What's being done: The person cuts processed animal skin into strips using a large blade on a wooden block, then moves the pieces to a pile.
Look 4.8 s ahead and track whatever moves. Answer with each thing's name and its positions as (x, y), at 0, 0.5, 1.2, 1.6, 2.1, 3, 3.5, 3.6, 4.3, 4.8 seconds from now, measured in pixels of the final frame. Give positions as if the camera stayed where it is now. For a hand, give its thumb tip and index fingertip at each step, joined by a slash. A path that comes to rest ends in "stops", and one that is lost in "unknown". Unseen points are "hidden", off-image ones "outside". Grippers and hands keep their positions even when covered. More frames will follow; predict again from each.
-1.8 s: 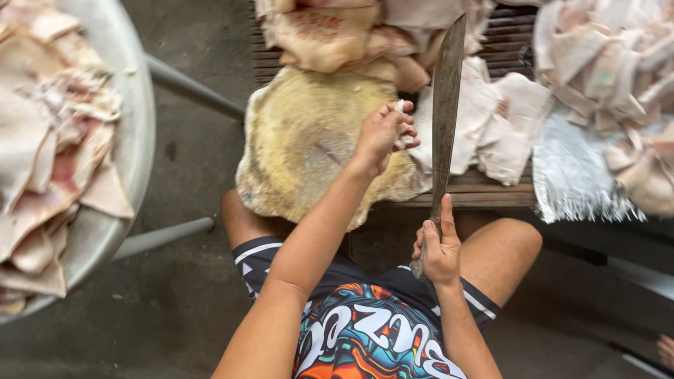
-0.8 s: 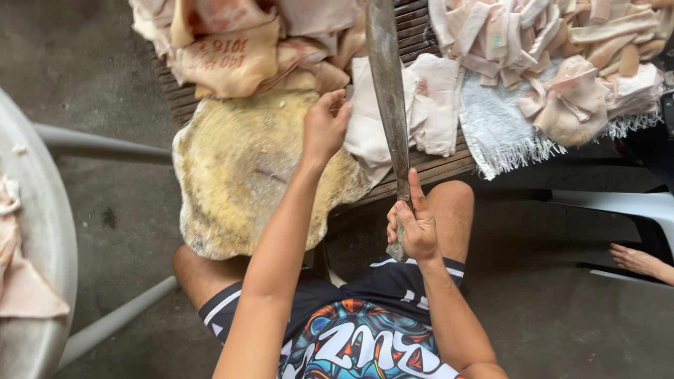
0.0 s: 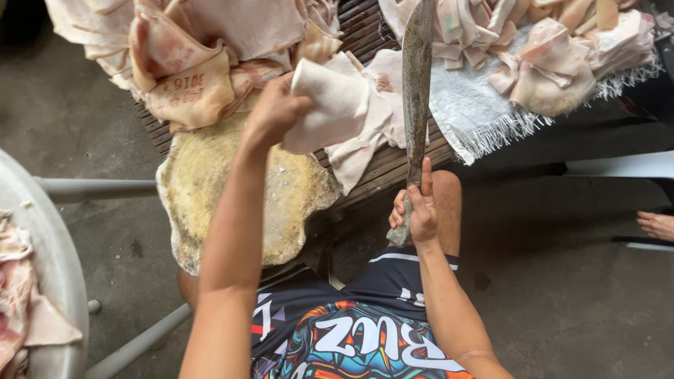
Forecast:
large machete knife: (415, 111) (368, 125) (354, 130) (315, 163) (306, 171) (269, 164) (264, 182) (273, 170) (251, 167) (261, 182)
pale skin sheet with green stamp: (329, 103) (247, 194) (245, 197) (227, 197) (236, 214) (248, 210) stops
left hand: (307, 108)/(316, 93) (261, 233)/(228, 207) (292, 224)/(272, 193) (250, 177)/(244, 157) (219, 253)/(208, 237) (220, 232)/(213, 219) (225, 231)/(219, 218) (228, 227)/(224, 213) (223, 227)/(218, 213) (222, 225)/(221, 216)
right hand: (412, 190)/(427, 161) (388, 203)/(396, 169) (377, 206)/(383, 172) (347, 221)/(346, 188) (341, 230)/(336, 198) (314, 290)/(308, 287) (324, 244)/(312, 218) (327, 240)/(320, 210) (309, 294)/(303, 290) (314, 246)/(303, 218)

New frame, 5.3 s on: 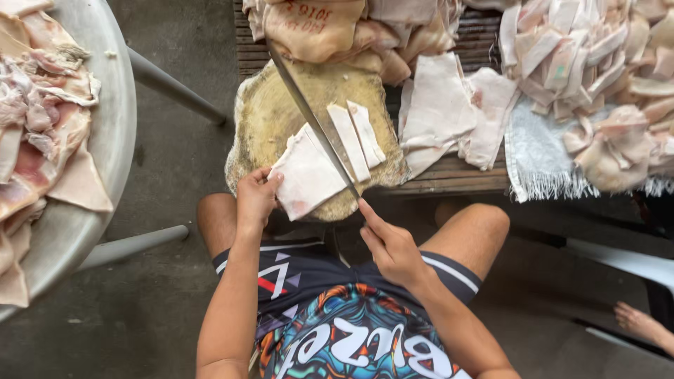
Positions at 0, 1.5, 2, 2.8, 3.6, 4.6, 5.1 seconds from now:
large machete knife: (324, 142) (319, 158) (331, 128) (397, 126) (431, 126) (586, 135) (537, 123)
pale skin sheet with green stamp: (319, 165) (333, 149) (333, 145) (345, 141) (362, 142) (595, 112) (595, 112)
left hand: (282, 167)/(282, 165) (288, 164)/(289, 162) (272, 164)/(271, 156) (330, 164)/(335, 155) (332, 159)/(380, 133) (525, 102)/(526, 76) (440, 103)/(441, 99)
right hand: (368, 232)/(365, 199) (354, 232)/(349, 207) (370, 251)/(380, 224) (404, 210)/(416, 182) (418, 206)/(434, 181) (516, 206)/(549, 195) (491, 196)/(515, 181)

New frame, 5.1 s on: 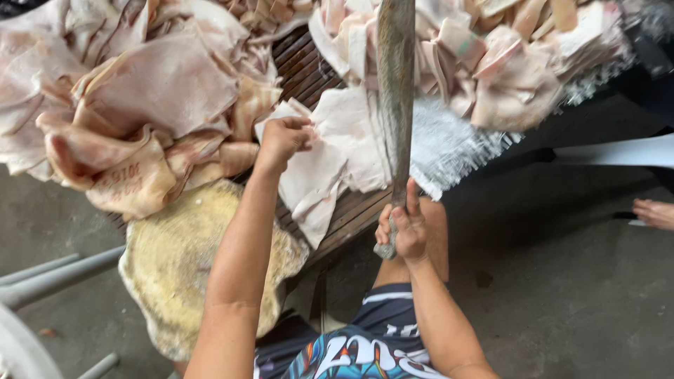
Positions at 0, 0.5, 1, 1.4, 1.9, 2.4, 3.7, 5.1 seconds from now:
large machete knife: (397, 111) (390, 121) (316, 156) (295, 168) (274, 194) (302, 170) (263, 231) (229, 274)
long pale skin sheet: (309, 163) (309, 163) (309, 163) (309, 163) (309, 163) (309, 163) (211, 268) (212, 277)
small pink fat trimming: (301, 112) (305, 106) (291, 140) (283, 163) outside hidden hidden hidden
left hand: (310, 132)/(311, 124) (321, 134)/(320, 130) (292, 149)/(287, 150) (287, 170)/(286, 171) outside (246, 192)/(249, 180) (170, 304)/(174, 284) (195, 295)/(193, 281)
right hand: (398, 211)/(413, 181) (393, 211)/(409, 178) (348, 229)/(345, 199) (329, 224)/(324, 204) (326, 270)/(318, 238) (341, 245)/(342, 206) (313, 277)/(303, 245) (288, 319)/(269, 291)

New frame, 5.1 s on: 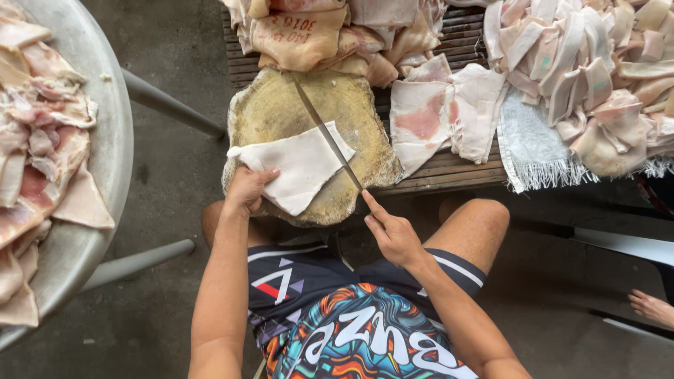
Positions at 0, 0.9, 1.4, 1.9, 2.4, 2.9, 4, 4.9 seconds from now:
large machete knife: (342, 160) (350, 159) (352, 149) (322, 152) (349, 179) (334, 158) (320, 153) (340, 148)
long pale skin sheet: (298, 166) (308, 168) (307, 179) (304, 177) (297, 179) (300, 175) (310, 173) (317, 166)
left hand: (278, 172)/(277, 162) (288, 176)/(289, 163) (291, 180)/(291, 175) (284, 177)/(280, 166) (277, 173)/(278, 158) (278, 172)/(277, 158) (287, 170)/(286, 159) (311, 175)/(304, 157)
right hand: (368, 224)/(366, 193) (373, 235)/(375, 204) (376, 216)/(377, 188) (357, 236)/(352, 210) (383, 237)/(379, 208) (364, 211)/(360, 182) (355, 236)/(351, 211) (368, 222)/(369, 192)

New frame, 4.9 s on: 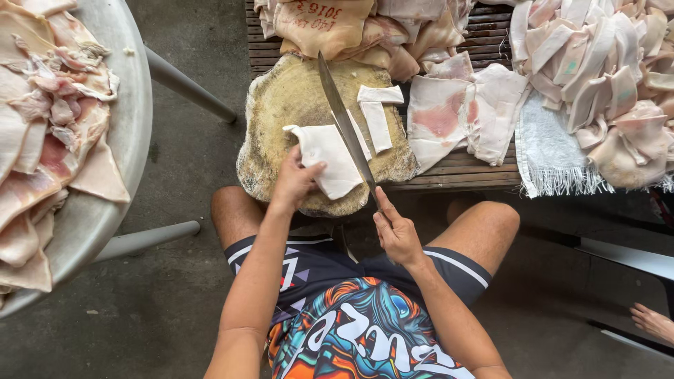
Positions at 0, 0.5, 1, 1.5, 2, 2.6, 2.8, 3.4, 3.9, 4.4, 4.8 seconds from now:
large machete knife: (354, 142) (361, 141) (330, 151) (343, 173) (331, 133) (343, 160) (349, 166) (350, 151) (336, 143) (347, 119) (335, 170)
long pale skin sheet: (329, 158) (316, 175) (317, 174) (321, 177) (321, 171) (331, 164) (335, 168) (329, 163) (336, 155) (354, 137) (354, 137)
left hand: (322, 167)/(315, 148) (303, 163)/(300, 153) (299, 176)/(295, 165) (303, 174)/(299, 167) (298, 178)/(295, 171) (309, 164)/(309, 159) (312, 167)/(314, 158) (311, 170)/(310, 162) (308, 163)/(304, 157) (292, 167)/(293, 151) (298, 173)/(295, 157)
right hand: (376, 218)/(379, 189) (382, 218)/(386, 187) (367, 234)/(365, 202) (371, 228)/(369, 200) (372, 244)/(376, 220) (370, 224)/(371, 196) (377, 239)/(378, 208) (371, 215)/(372, 184) (369, 235)/(369, 211) (386, 240)/(395, 209) (364, 226)/(364, 194)

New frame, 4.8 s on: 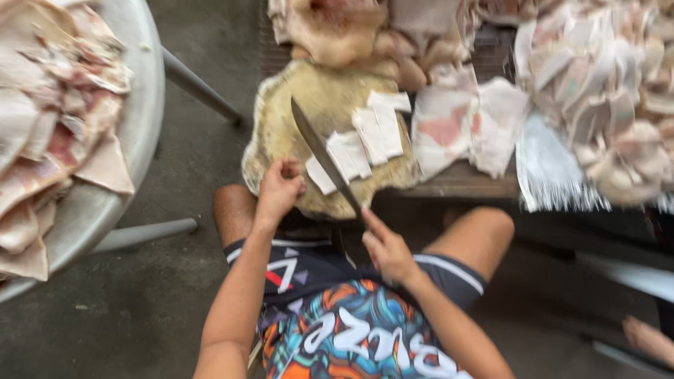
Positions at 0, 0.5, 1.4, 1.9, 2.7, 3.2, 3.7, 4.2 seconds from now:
large machete knife: (336, 174) (371, 162) (432, 154) (427, 151) (434, 143) (426, 140) (434, 142) (434, 142)
long pale skin sheet: (360, 144) (356, 147) (384, 150) (392, 155) (385, 144) (380, 141) (372, 135) (353, 145)
left hand: (299, 176)/(297, 161) (319, 174)/(322, 157) (387, 145)/(385, 118) (335, 195)/(388, 152) (348, 169)/(387, 135) (353, 136)/(364, 122) (356, 132)/(357, 124) (337, 135)/(338, 137)
right hand: (364, 229)/(364, 198) (385, 238)/(391, 207) (423, 226)/(439, 199) (419, 219)/(433, 193) (424, 209)/(438, 184) (418, 206)/(430, 182) (426, 210)/(441, 184) (427, 209)/(441, 183)

